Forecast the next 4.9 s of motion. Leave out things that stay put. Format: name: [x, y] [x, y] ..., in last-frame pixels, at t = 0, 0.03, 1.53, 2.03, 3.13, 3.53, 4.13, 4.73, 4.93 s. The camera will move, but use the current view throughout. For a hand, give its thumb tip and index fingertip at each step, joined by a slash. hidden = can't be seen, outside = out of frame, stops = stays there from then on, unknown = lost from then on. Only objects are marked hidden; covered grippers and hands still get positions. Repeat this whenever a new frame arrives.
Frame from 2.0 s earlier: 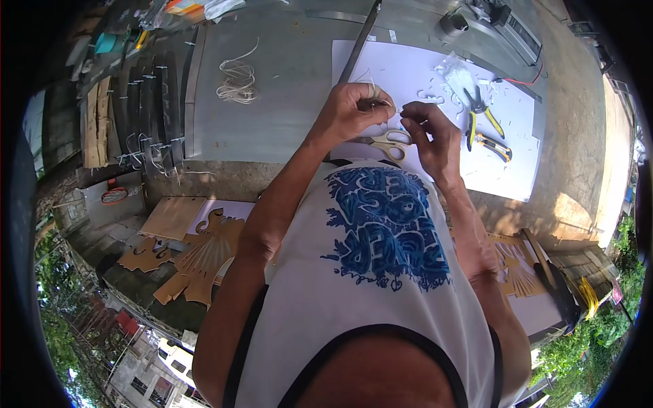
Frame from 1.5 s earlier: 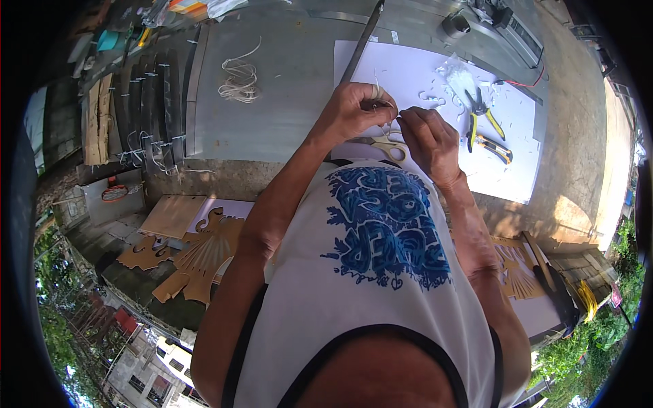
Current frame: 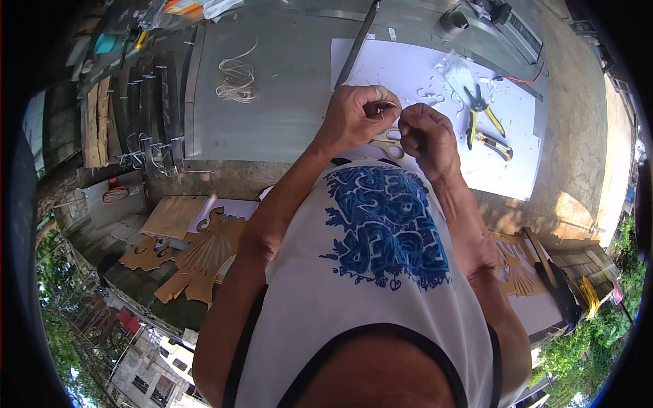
left hand: [396, 114]/[396, 111] [395, 113]/[395, 110] [392, 113]/[395, 112] [394, 109]/[396, 105] [396, 111]/[396, 108] [397, 108]/[399, 106] [396, 107]/[396, 103] [395, 100]/[397, 98] [395, 100]/[396, 97]
right hand: [407, 118]/[402, 120] [406, 118]/[402, 118] [405, 121]/[406, 113] [407, 114]/[410, 107] [403, 112]/[402, 107] [408, 108]/[406, 103] [410, 108]/[411, 99] [405, 107]/[404, 94] [405, 109]/[403, 93]

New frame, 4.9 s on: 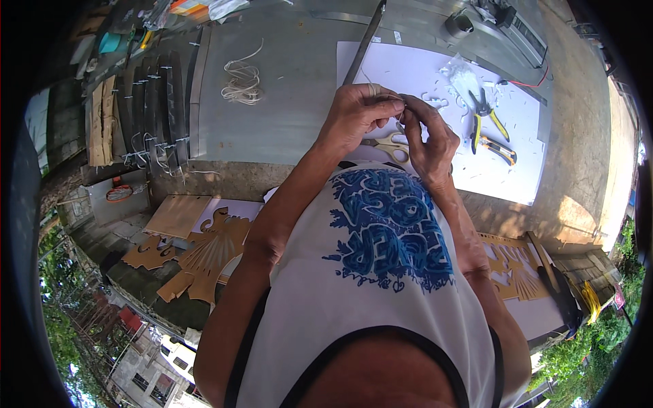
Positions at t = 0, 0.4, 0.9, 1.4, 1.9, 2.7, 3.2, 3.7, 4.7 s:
thin white wire: [396, 99] [391, 95] [393, 100] [393, 104] [391, 106] [391, 105] [390, 103] [382, 102] [390, 105]
left hand: [400, 105]/[401, 103] [395, 101]/[396, 100] [391, 96]/[394, 103] [393, 102]/[391, 106] [389, 104]/[388, 107] [388, 111]/[392, 103] [380, 94]/[386, 101] [367, 78]/[390, 101] [384, 102]/[391, 105]
right hand: [410, 114]/[409, 98] [409, 116]/[402, 100] [399, 108]/[403, 102] [403, 111]/[405, 106] [400, 115]/[402, 110] [407, 113]/[409, 111] [402, 122]/[402, 104] [399, 119]/[401, 104] [398, 120]/[394, 103]

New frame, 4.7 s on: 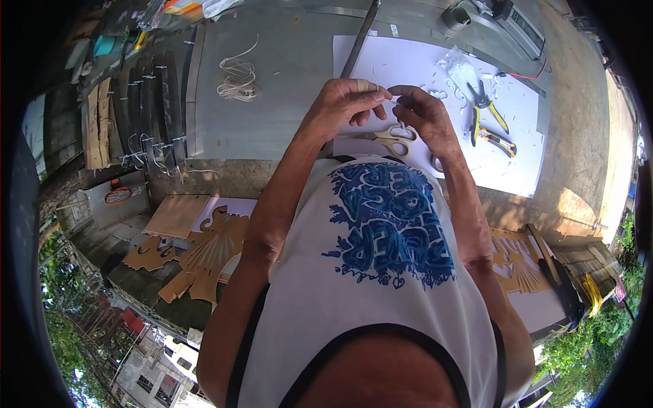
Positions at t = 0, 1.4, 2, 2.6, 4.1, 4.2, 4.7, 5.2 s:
thin white wire: [388, 98] [386, 93] [395, 101] [384, 103] [402, 111] [406, 110] [419, 121] [415, 120]
left hand: [382, 94]/[389, 98] [381, 92]/[383, 86] [396, 106]/[394, 100] [381, 103]/[379, 98] [398, 115]/[397, 106] [402, 116]/[402, 105] [415, 117]/[421, 108] [411, 114]/[413, 110]
right hand: [396, 112]/[392, 96] [408, 107]/[407, 99] [415, 110]/[413, 100] [421, 110]/[420, 107] [416, 118]/[412, 109] [417, 117]/[414, 109] [426, 113]/[423, 107] [425, 117]/[421, 110]

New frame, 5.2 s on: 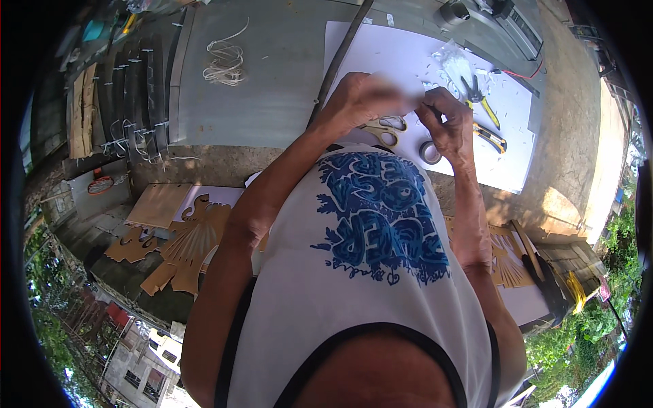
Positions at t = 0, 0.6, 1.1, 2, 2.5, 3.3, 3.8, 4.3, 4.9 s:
thin white wire: [407, 110] [403, 108] [405, 109] [402, 114] [401, 113] [396, 112] stops
left hand: [404, 104]/[406, 100] [402, 108]/[402, 105] [403, 112]/[405, 108] [401, 122]/[400, 114] [400, 119]/[397, 112] [396, 112]/[394, 110] [392, 119]/[395, 116] [390, 123]/[390, 115] [388, 116]/[389, 109]
right hand: [417, 108]/[414, 100] [416, 110]/[412, 106] [416, 110]/[413, 109] [415, 117]/[411, 115] [411, 114]/[409, 114] [404, 120]/[406, 106] [411, 129]/[402, 113] [405, 129]/[403, 119] [405, 125]/[408, 107]

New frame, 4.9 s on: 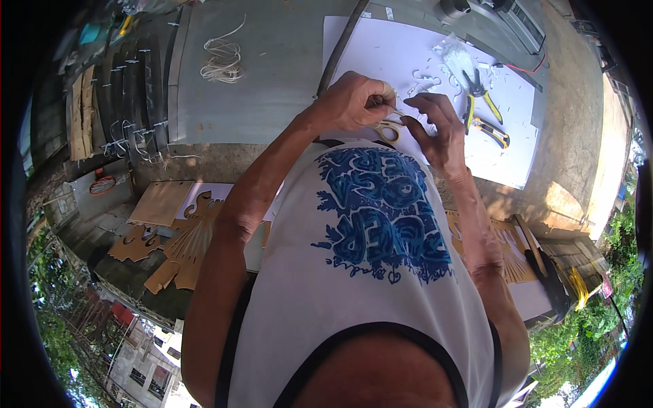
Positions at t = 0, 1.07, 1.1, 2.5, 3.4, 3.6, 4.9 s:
right hand: [406, 120]/[409, 101] [404, 123]/[404, 108] [403, 124]/[403, 109] [403, 114]/[404, 109] [404, 110]/[403, 111] [405, 111]/[402, 108] [403, 117]/[406, 115]

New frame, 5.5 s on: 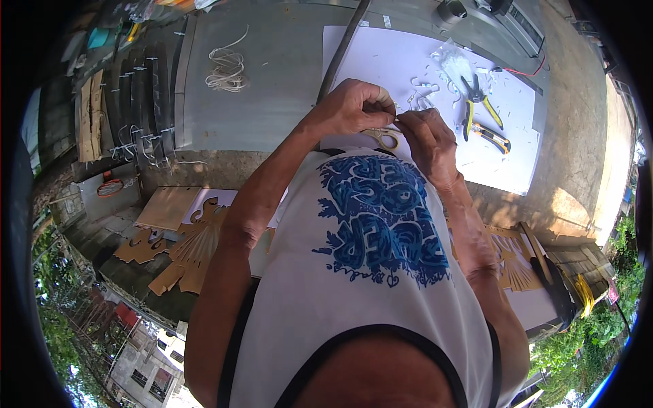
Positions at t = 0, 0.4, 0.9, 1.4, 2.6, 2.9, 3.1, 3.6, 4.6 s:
left hand: [388, 121]/[390, 114] [392, 121]/[391, 116] [387, 121]/[390, 117] [386, 118]/[389, 113] [389, 117]/[393, 115] [399, 111]/[400, 107] [401, 100]/[402, 96] [399, 91]/[401, 85] [387, 93]/[387, 90]
right hand: [403, 127]/[403, 118] [406, 118]/[403, 123] [400, 128]/[403, 119] [401, 123]/[405, 114] [404, 114]/[399, 107] [410, 103]/[401, 100] [410, 92]/[403, 90] [407, 82]/[402, 80] [404, 80]/[400, 81]

